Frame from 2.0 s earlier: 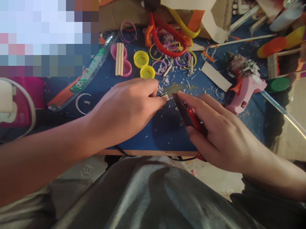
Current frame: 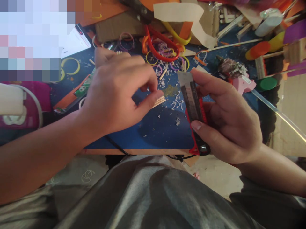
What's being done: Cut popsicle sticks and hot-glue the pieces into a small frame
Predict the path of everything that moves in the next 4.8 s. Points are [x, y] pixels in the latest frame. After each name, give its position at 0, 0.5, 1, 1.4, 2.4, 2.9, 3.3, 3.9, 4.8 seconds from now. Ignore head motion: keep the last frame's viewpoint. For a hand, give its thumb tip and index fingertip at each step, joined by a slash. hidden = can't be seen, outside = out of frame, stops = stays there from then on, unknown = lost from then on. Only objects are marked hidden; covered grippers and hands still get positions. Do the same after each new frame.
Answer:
red and black utility knife: hidden hidden [187, 112] [180, 118] [184, 113] [183, 118] stops
left hand: [160, 90]/[151, 91] [157, 99]/[149, 104] [153, 104]/[154, 107] [155, 102]/[152, 104] [156, 103]/[154, 106] [156, 105]/[153, 110] [156, 105]/[150, 111] stops

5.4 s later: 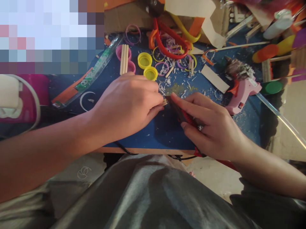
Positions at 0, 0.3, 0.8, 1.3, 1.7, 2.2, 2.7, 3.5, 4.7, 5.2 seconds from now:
red and black utility knife: [185, 118] [186, 118] [186, 121] [185, 119] [187, 112] [188, 107] [195, 119] stops
bundle of short wooden sticks: [163, 102] [163, 103] [162, 103] [162, 103] [161, 102] [167, 100] [173, 97] [176, 95] [162, 100] [165, 101]
short wooden stick: hidden hidden hidden hidden hidden hidden hidden [181, 96] [181, 93] [185, 81]
left hand: [161, 104]/[154, 110] [161, 104]/[152, 111] [161, 105]/[152, 111] [159, 106]/[153, 111] [160, 106]/[156, 111] [170, 101]/[165, 100] [200, 93]/[176, 94] [191, 110]/[176, 91] [170, 93]/[170, 85] [171, 90]/[172, 89]
right hand: [184, 122]/[164, 95] [184, 123]/[163, 97] [182, 123]/[162, 98] [182, 122]/[159, 98] [187, 115]/[170, 87] [187, 108]/[174, 79] [169, 95]/[169, 77] [179, 102]/[183, 70] [193, 85]/[186, 71] [205, 80]/[194, 69]

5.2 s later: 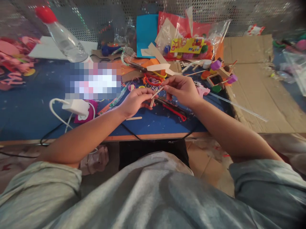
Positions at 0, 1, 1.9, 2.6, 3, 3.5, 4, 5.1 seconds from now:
bundle of short wooden sticks: [152, 102] [149, 101] hidden hidden [147, 106] [147, 106] [147, 106] hidden
short wooden stick: [158, 92] [159, 81] [152, 102] [152, 95] [152, 93] [152, 92] [155, 96] [156, 105]
left hand: [154, 96]/[155, 97] [147, 100]/[150, 93] [162, 97]/[157, 104] [158, 92]/[153, 97] [157, 88]/[151, 90] [155, 89]/[150, 90] [157, 96]/[152, 94] [163, 107]/[157, 104]
right hand: [161, 88]/[161, 87] [165, 81]/[166, 82] [158, 101]/[157, 96] [155, 114]/[152, 109] [155, 107]/[161, 107] [181, 68]/[182, 80] [156, 111]/[157, 97] [157, 107]/[160, 101]

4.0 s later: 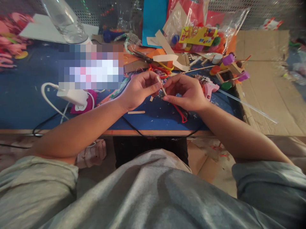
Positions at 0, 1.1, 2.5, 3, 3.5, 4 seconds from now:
short wooden stick: [162, 87] [163, 97] [163, 98] [163, 96] [163, 95] [164, 92]
left hand: [166, 87]/[159, 85] [172, 99]/[163, 97] [172, 100]/[164, 97] [171, 99]/[163, 94] [170, 98]/[162, 94] [169, 96]/[161, 93]
right hand: [163, 104]/[164, 89] [165, 99]/[167, 94] [165, 98]/[168, 93] [166, 93]/[169, 90] [166, 97]/[169, 94] [167, 97]/[170, 95]

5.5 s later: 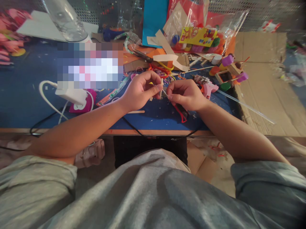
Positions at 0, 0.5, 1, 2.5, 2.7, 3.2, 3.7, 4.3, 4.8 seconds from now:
short wooden stick: [161, 88] [159, 85] [157, 81] [152, 74] [152, 74] [150, 72] [145, 67] [149, 75] [148, 74]
left hand: [167, 89]/[159, 86] [164, 82]/[156, 83] [160, 77]/[153, 79] [155, 68]/[147, 73] [154, 68]/[147, 73] [152, 63]/[145, 70] [146, 59]/[140, 65] [156, 66]/[147, 73] [155, 67]/[146, 72]
right hand: [165, 102]/[170, 99] [165, 102]/[171, 99] [165, 102]/[171, 99] [163, 105]/[170, 101] [164, 105]/[170, 101] [163, 105]/[170, 102] [163, 105]/[170, 102] [171, 94]/[176, 96] [171, 87]/[177, 100]

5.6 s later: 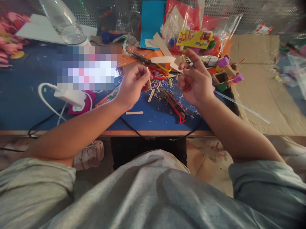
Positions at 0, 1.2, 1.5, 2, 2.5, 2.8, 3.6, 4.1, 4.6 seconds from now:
bundle of short wooden sticks: [151, 95] [151, 95] [149, 97] [149, 100] [152, 109] stops
short wooden stick: [149, 78] [165, 85] [166, 83] [162, 91] [158, 107] [158, 109] [154, 109] stops
left hand: [155, 72]/[147, 77] [148, 106]/[156, 86] [147, 105]/[157, 88] [149, 107]/[155, 87] [151, 115]/[154, 100] [150, 115]/[152, 111] stops
right hand: [183, 67]/[181, 68] [160, 97]/[159, 72] [160, 96]/[159, 71] [158, 104]/[155, 80] [156, 117]/[152, 98] [155, 118]/[152, 101] [154, 117]/[150, 103] [153, 116]/[153, 105] [155, 115]/[153, 104]

